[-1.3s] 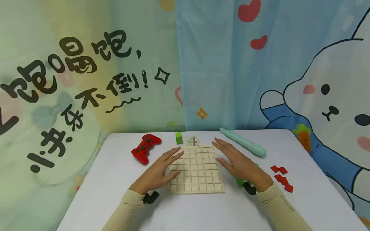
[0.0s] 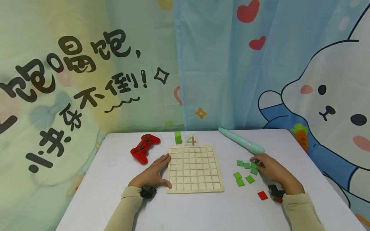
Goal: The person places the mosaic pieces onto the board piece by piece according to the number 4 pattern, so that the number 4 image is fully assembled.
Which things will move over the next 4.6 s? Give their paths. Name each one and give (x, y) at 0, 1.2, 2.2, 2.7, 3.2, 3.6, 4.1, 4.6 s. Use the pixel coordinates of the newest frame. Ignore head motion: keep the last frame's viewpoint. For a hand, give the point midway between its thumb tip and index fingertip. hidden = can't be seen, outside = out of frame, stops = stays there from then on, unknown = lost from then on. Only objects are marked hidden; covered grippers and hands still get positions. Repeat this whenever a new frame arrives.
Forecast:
mint green square tile: (254, 165) (251, 158) (199, 150) stops
right hand: (256, 163) (253, 158) (202, 149) (201, 149) (229, 144) (241, 157) (242, 162) (242, 162)

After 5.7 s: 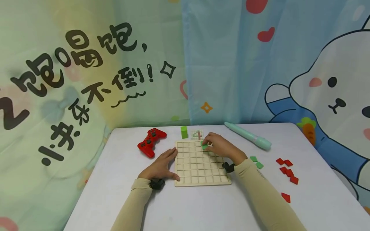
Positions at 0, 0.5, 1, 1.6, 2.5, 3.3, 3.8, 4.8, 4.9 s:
mint green square tile: (205, 148) (198, 149) stops
lime green square tile: (244, 169) (244, 169) (244, 169) (244, 169) (245, 168) (243, 168) (242, 166) (197, 151) (195, 152)
right hand: (208, 147) (201, 148) (200, 149) (227, 142) (248, 164) (246, 166) (246, 164) (200, 152) (199, 152)

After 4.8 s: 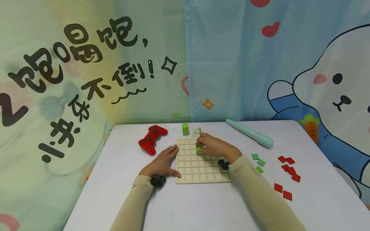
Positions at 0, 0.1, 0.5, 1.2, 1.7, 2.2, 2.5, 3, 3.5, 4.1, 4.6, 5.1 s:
lime green square tile: (249, 173) (249, 173) (249, 173) (249, 173) (249, 173) (249, 173) (249, 173) (249, 173) (248, 172) (247, 167) (230, 155) (204, 152)
right hand: (202, 149) (200, 150) (198, 151) (197, 151) (216, 144) (249, 158) (248, 169) (250, 171) (249, 171) (249, 167) (233, 156) (207, 153)

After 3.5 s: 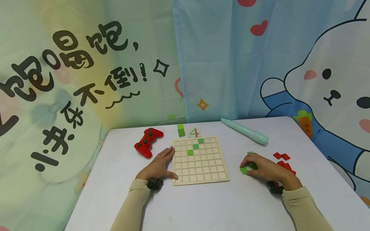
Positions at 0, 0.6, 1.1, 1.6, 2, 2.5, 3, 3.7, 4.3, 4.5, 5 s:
lime green square tile: (244, 170) (243, 165) (225, 154) (199, 153) (187, 157) (185, 158) stops
right hand: (245, 169) (244, 165) (228, 155) (202, 153) (190, 157) (188, 158) (188, 158) (229, 139) (253, 149) (253, 151) (253, 152)

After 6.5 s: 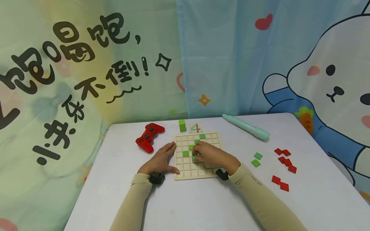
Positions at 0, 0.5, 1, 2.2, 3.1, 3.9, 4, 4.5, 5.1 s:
mint green square tile: (195, 158) (187, 160) stops
lime green square tile: (256, 163) (256, 163) (256, 163) (256, 163) (256, 162) (228, 154) (221, 155) (196, 158) (192, 159)
right hand: (198, 157) (191, 160) (189, 160) (257, 152) (257, 162) (230, 155) (224, 155) (199, 158) (195, 159)

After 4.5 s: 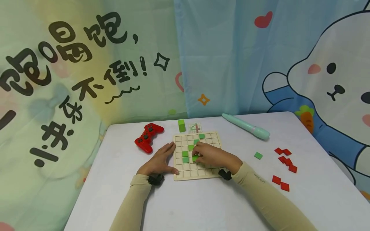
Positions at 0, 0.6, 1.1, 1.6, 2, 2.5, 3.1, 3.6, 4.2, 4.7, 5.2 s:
mint green square tile: (258, 155) (258, 155) (258, 155) (258, 155) (258, 155) (258, 155) (253, 153) (223, 151) (202, 158) stops
right hand: (198, 158) (195, 159) (205, 150) (253, 145) (256, 150) (259, 154) (253, 154) (226, 152) (204, 158) (201, 160) (215, 150)

